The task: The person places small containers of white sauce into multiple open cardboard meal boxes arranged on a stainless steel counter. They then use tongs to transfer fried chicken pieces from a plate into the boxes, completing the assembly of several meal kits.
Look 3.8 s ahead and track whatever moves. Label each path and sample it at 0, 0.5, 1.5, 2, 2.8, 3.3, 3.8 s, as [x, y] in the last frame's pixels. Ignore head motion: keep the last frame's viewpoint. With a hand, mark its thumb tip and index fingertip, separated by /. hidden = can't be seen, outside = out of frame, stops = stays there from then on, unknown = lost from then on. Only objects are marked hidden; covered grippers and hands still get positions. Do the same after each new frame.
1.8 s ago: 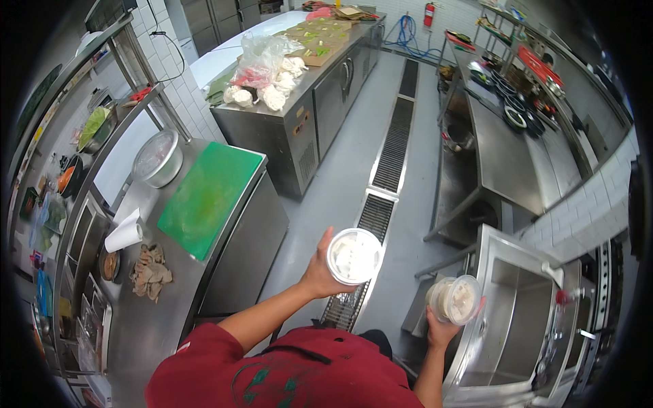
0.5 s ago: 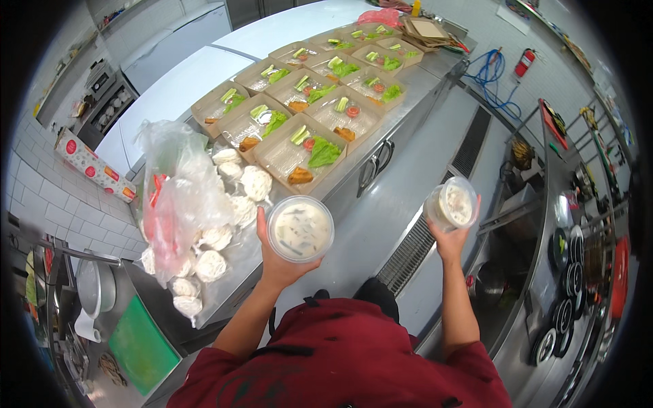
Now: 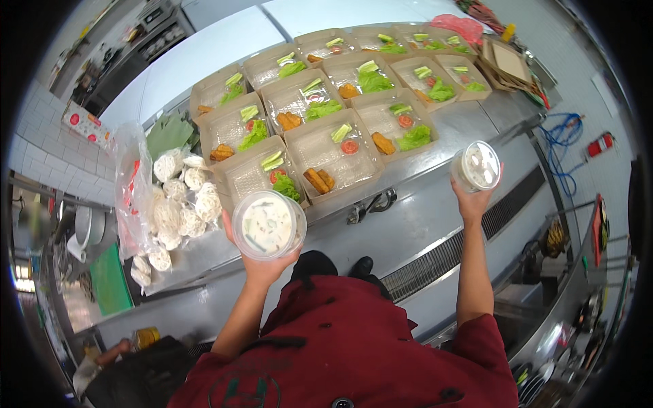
lidded plastic tub of white sauce: [267, 224] [302, 173] [396, 146] [386, 101] [379, 115] stops
lidded plastic tub of white sauce: [296, 226] [337, 167] [362, 162] [373, 159] [342, 149] [321, 136] [318, 147]
lidded plastic tub of white sauce: [480, 165] [470, 122] [465, 110] stops
lidded plastic tub of white sauce: [462, 173] [458, 132] stops
left hand: [298, 246]/[221, 212] [339, 193]/[254, 164] [416, 170]/[352, 137] [392, 181]/[327, 157] [364, 169]/[294, 153] [312, 169]/[271, 146] [300, 174]/[282, 159]
right hand: [452, 181]/[498, 163] [452, 135]/[484, 120] [427, 174]/[391, 113] [401, 122]/[369, 78] [367, 172]/[326, 129] [342, 154]/[304, 124] [333, 170]/[312, 131]

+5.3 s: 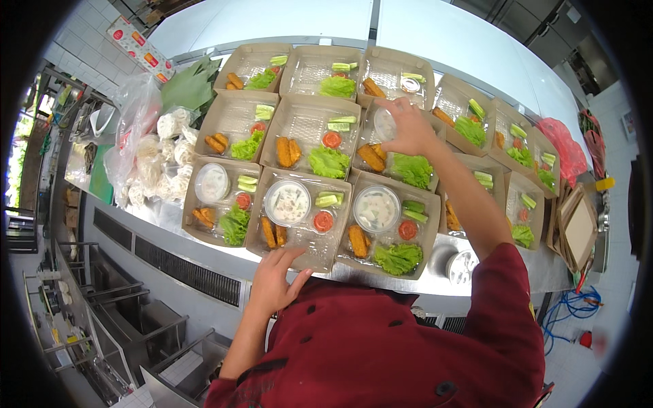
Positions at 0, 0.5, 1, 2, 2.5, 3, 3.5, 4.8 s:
lidded plastic tub of white sauce: [461, 268] [461, 268] [459, 264] [311, 117] [303, 123] stops
stainless steel fridge door: hidden hidden hidden hidden [365, 291] [404, 296] [440, 331] [446, 323]
green lettuce leaf: hidden hidden hidden hidden hidden hidden [412, 239] [395, 274]
left hand: [310, 272]/[302, 251] [297, 263]/[294, 249] [278, 210]/[276, 212] [193, 274]/[193, 276] [332, 299]/[335, 281] [317, 357]/[323, 347] [394, 246]/[393, 243] [389, 274]/[392, 272]
right hand: [387, 147]/[379, 103] [383, 149]/[392, 110] [439, 284]/[470, 245] [316, 140]/[302, 101] [392, 291]/[389, 295] [338, 334]/[344, 328] outside/[425, 392] [388, 368]/[387, 365]

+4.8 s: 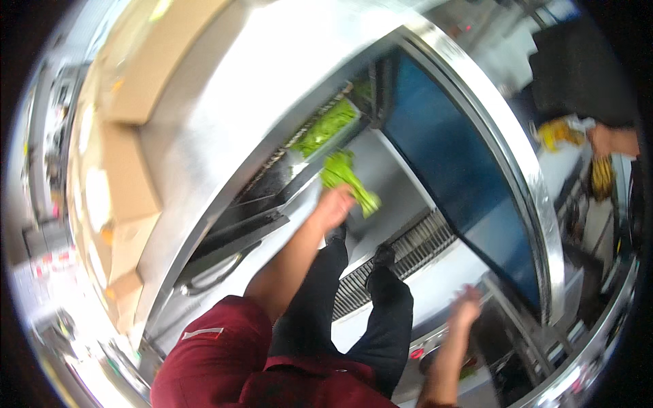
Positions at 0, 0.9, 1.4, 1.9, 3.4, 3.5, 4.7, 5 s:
stainless steel fridge door: [474, 173] [474, 173] [474, 173] [474, 173] [456, 198] [453, 204] [307, 200] hidden
green lettuce leaf: [347, 180] [103, 325] [84, 290] [111, 279] [115, 285] stops
lettuce stem piece: hidden [214, 391] hidden hidden [540, 300] [541, 299] [308, 274] [190, 333]
left hand: [347, 185]/[351, 180] [136, 332]/[137, 313] [110, 288]/[112, 273] [131, 273]/[126, 261] [149, 336]/[140, 324] [162, 344]/[152, 332] [185, 368]/[184, 364] [194, 375]/[193, 371]
right hand: [470, 290]/[468, 285] [169, 345]/[191, 361] [101, 295]/[94, 272] [126, 269]/[121, 254] [515, 267]/[538, 243] [506, 276]/[531, 252] [267, 254]/[278, 246] [180, 333]/[190, 332]

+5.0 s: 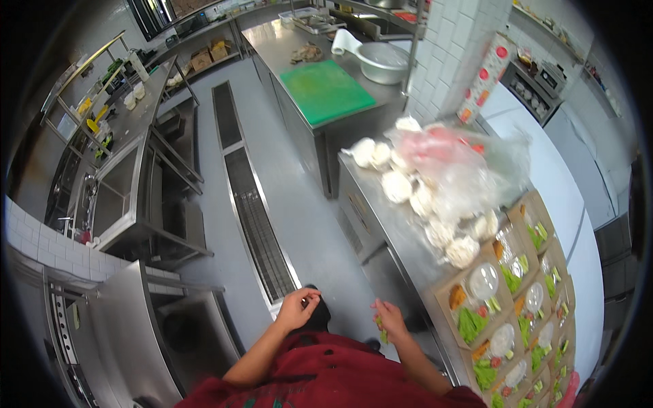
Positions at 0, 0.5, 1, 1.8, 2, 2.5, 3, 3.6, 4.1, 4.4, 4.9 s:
lettuce stem piece: [382, 328] [58, 256] hidden hidden hidden hidden hidden hidden hidden hidden hidden
lidded plastic tub of white sauce: hidden [126, 100] [126, 100] [126, 100] [126, 100] [126, 100] [126, 101] [122, 99] [137, 103] [158, 111] [189, 143]
lidded plastic tub of white sauce: hidden [137, 91] [137, 91] [137, 91] [137, 91] [138, 92] [138, 93] [134, 97] [125, 130] [129, 152] [145, 227]
lidded plastic tub of white sauce: hidden [140, 96] [140, 96] [140, 96] [140, 96] [139, 99] [139, 100] [137, 103] [133, 135] [139, 154] [160, 219]
left hand: [314, 298]/[315, 293] [223, 197]/[223, 193] [217, 202]/[220, 210] [133, 122]/[129, 123] [133, 117]/[125, 123] [139, 108]/[122, 116] [137, 109]/[123, 118] [135, 105]/[122, 115] [150, 119]/[141, 128] [172, 131]/[177, 129] [200, 168]/[232, 146]
right hand: [373, 301]/[368, 306] [372, 57]/[366, 69] [264, 161]/[270, 165] [161, 93]/[163, 87] [147, 95]/[152, 85] [141, 102]/[147, 88] [141, 103]/[146, 89] [142, 105]/[136, 94] [139, 134]/[121, 132] [146, 149]/[119, 160] [165, 212]/[131, 246]

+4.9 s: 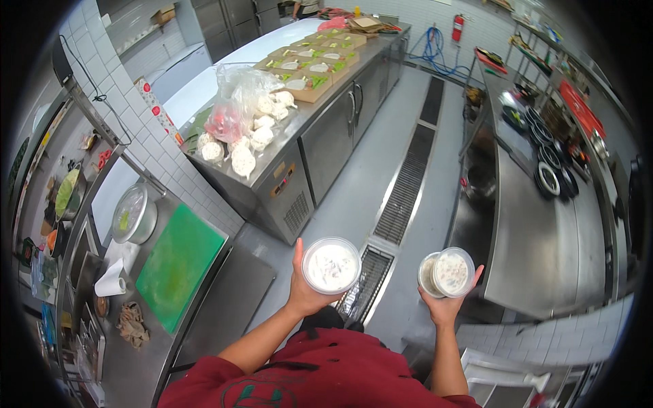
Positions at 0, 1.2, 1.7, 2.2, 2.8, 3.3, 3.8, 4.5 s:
lidded plastic tub of white sauce: [332, 265] [339, 56] [331, 42] [335, 42] [336, 43] [328, 48] [331, 41] [344, 27]
lidded plastic tub of white sauce: [453, 272] [395, 58] [373, 48] [363, 51] [360, 43] [327, 49] stops
lidded plastic tub of white sauce: [431, 274] [388, 67] [367, 55] [358, 58] [361, 50] stops
left hand: [343, 291]/[297, 239] [352, 69]/[316, 58] [342, 53]/[313, 42] [345, 50]/[322, 43] [346, 51]/[324, 44] [338, 53]/[314, 49] [341, 45]/[316, 41] [354, 43]/[332, 38]
right hand: [421, 289]/[482, 266] [388, 71]/[404, 53] [368, 57]/[379, 44] [368, 57]/[366, 47] [366, 46]/[353, 42] [334, 53]/[322, 47] [338, 39]/[326, 34] [351, 31]/[336, 25]

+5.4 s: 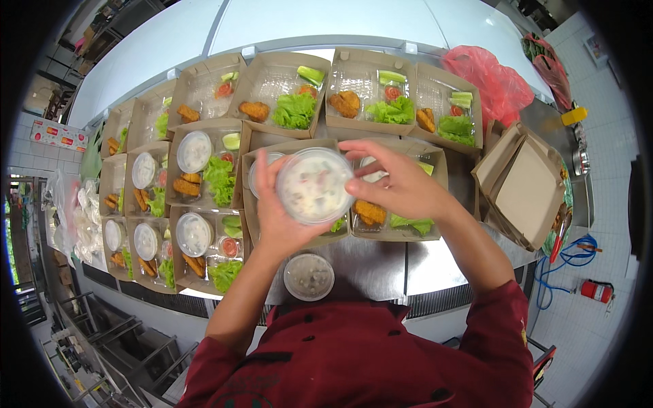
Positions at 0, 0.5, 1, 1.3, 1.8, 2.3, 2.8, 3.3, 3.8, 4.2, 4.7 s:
lidded plastic tub of white sauce: [315, 186] [363, 73] [356, 74] [358, 73] [355, 73] [355, 73] [355, 73] [355, 73] [355, 73] hidden hidden
lidded plastic tub of white sauce: [308, 276] [308, 276] [313, 276] [319, 278] [321, 282] [282, 104] [281, 77] [270, 76] [155, 187] hidden hidden
left hand: [338, 215]/[257, 149] [330, 154]/[294, 100] [312, 299]/[319, 266] [316, 300]/[334, 260] [314, 300]/[335, 259] [282, 135]/[281, 76] [283, 100]/[281, 60] [276, 90]/[269, 55] [182, 320]/[171, 317] [153, 365]/[149, 366] [122, 358]/[119, 360]
right hand: [349, 186]/[346, 151] [370, 71]/[366, 65] [357, 71]/[357, 67] [362, 69]/[372, 58] [380, 106]/[383, 89] [420, 224]/[421, 205] [430, 235]/[432, 222] [438, 239]/[440, 221] [241, 322]/[230, 307] [158, 348]/[152, 341] [102, 332]/[100, 329]

